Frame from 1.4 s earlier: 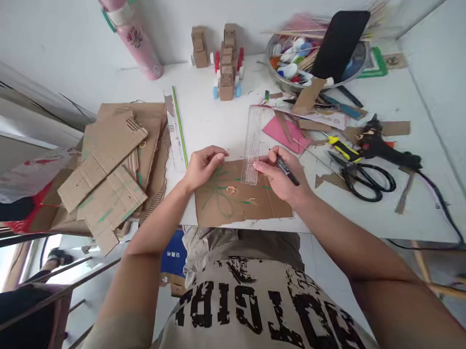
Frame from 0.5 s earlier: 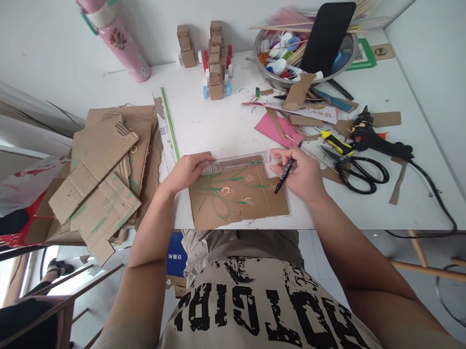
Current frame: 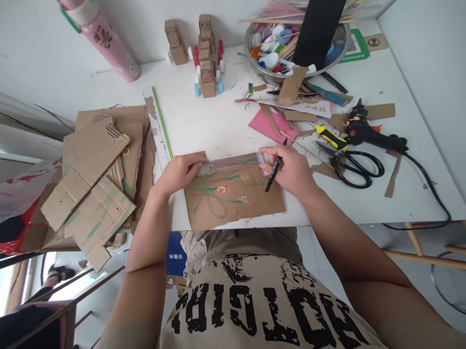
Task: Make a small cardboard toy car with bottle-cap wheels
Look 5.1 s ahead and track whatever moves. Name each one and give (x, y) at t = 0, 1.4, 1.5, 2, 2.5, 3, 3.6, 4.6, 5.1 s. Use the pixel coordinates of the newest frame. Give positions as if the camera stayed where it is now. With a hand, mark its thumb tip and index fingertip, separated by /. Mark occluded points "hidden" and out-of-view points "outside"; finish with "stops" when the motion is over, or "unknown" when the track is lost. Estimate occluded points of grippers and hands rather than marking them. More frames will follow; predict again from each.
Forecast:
clear plastic ruler: (233, 163) (230, 165) (231, 165) (230, 165) (227, 167) stops
black marker pen: (275, 170) (274, 170) (274, 170) (275, 171) (274, 171) (274, 171) (274, 172) (275, 133) (276, 134)
left hand: (199, 163)/(209, 165) (218, 170)/(223, 170) (218, 171)/(223, 170) (217, 171)/(223, 170) (232, 180)/(243, 165) (238, 187)/(244, 168) stops
right hand: (259, 166)/(270, 166) (257, 164)/(269, 166) (258, 164)/(270, 166) (259, 164)/(269, 167) (260, 166)/(270, 167) (260, 165)/(269, 167) (260, 166)/(269, 168) (241, 136)/(252, 147) (241, 137)/(256, 145)

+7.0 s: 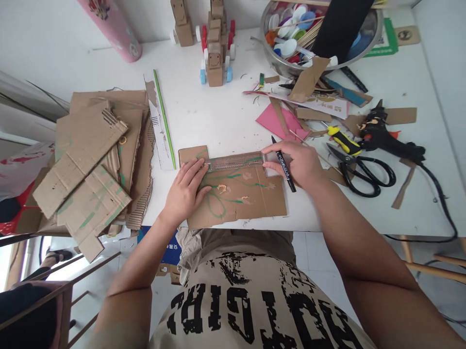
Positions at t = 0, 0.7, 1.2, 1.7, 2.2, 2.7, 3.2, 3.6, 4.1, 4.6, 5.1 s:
cardboard sheet with green flower drawing: (234, 187) (234, 187) (234, 187) (234, 187) (234, 187) (234, 187) (232, 187) (235, 187) (234, 190) (213, 167) (232, 190)
clear plastic ruler: (232, 162) (230, 163) (230, 163) (230, 162) (230, 162) (229, 163) (241, 153) (238, 145) (254, 99) (287, 68) (264, 88)
black marker pen: (284, 166) (284, 165) (284, 165) (284, 165) (283, 165) (279, 164) (282, 164) (278, 169) (313, 161) (342, 153) (329, 156)
left hand: (203, 185)/(209, 165) (202, 183)/(207, 170) (202, 183)/(208, 171) (202, 182)/(207, 171) (201, 181)/(206, 169) (182, 179)/(182, 165) (199, 199)/(194, 179) (201, 192)/(186, 169) (185, 176)/(179, 172) (178, 186)/(167, 185) (213, 224)/(207, 206)
right hand: (258, 161)/(257, 158) (259, 161)/(260, 160) (260, 159)/(260, 160) (259, 160)/(260, 159) (258, 160)/(258, 159) (257, 162)/(261, 160) (256, 161)/(270, 161) (253, 161)/(271, 163) (283, 143)/(297, 144) (303, 139)/(313, 138) (286, 145)/(306, 140)

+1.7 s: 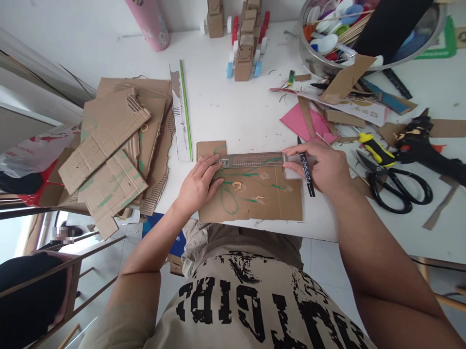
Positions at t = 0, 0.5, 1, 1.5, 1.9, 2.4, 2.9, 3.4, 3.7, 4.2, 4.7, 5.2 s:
cardboard sheet with green flower drawing: (249, 186) (249, 186) (249, 186) (249, 184) (251, 185) (253, 187) (235, 161) (250, 187) (243, 193) (243, 197) (247, 199) (247, 199)
clear plastic ruler: (248, 160) (248, 160) (247, 160) (261, 152) (258, 143) (286, 95) (330, 63) (299, 83) (274, 113) (258, 153) (277, 169) (245, 158)
black marker pen: (306, 169) (305, 168) (301, 167) (304, 167) (300, 171) (343, 167) (378, 161) (362, 163) (344, 165) (319, 169) (364, 166) (305, 199)
left hand: (216, 177)/(222, 166) (216, 176)/(221, 165) (198, 171)/(199, 158) (211, 194)/(210, 172) (214, 187)/(203, 162) (204, 168)/(196, 164) (195, 177)/(183, 176) (227, 219)/(219, 201) (219, 223)/(218, 220) (211, 214)/(210, 218) (253, 182)/(248, 184) (266, 175)/(248, 175)
right hand: (279, 161)/(280, 160) (278, 160)/(278, 160) (276, 162)/(281, 161) (276, 161)/(291, 162) (273, 161)/(292, 165) (312, 144)/(325, 148) (337, 142)/(344, 143) (316, 146)/(335, 144) (303, 152)/(320, 150) (285, 159)/(304, 157) (325, 153)/(327, 151) (259, 190)/(282, 180)

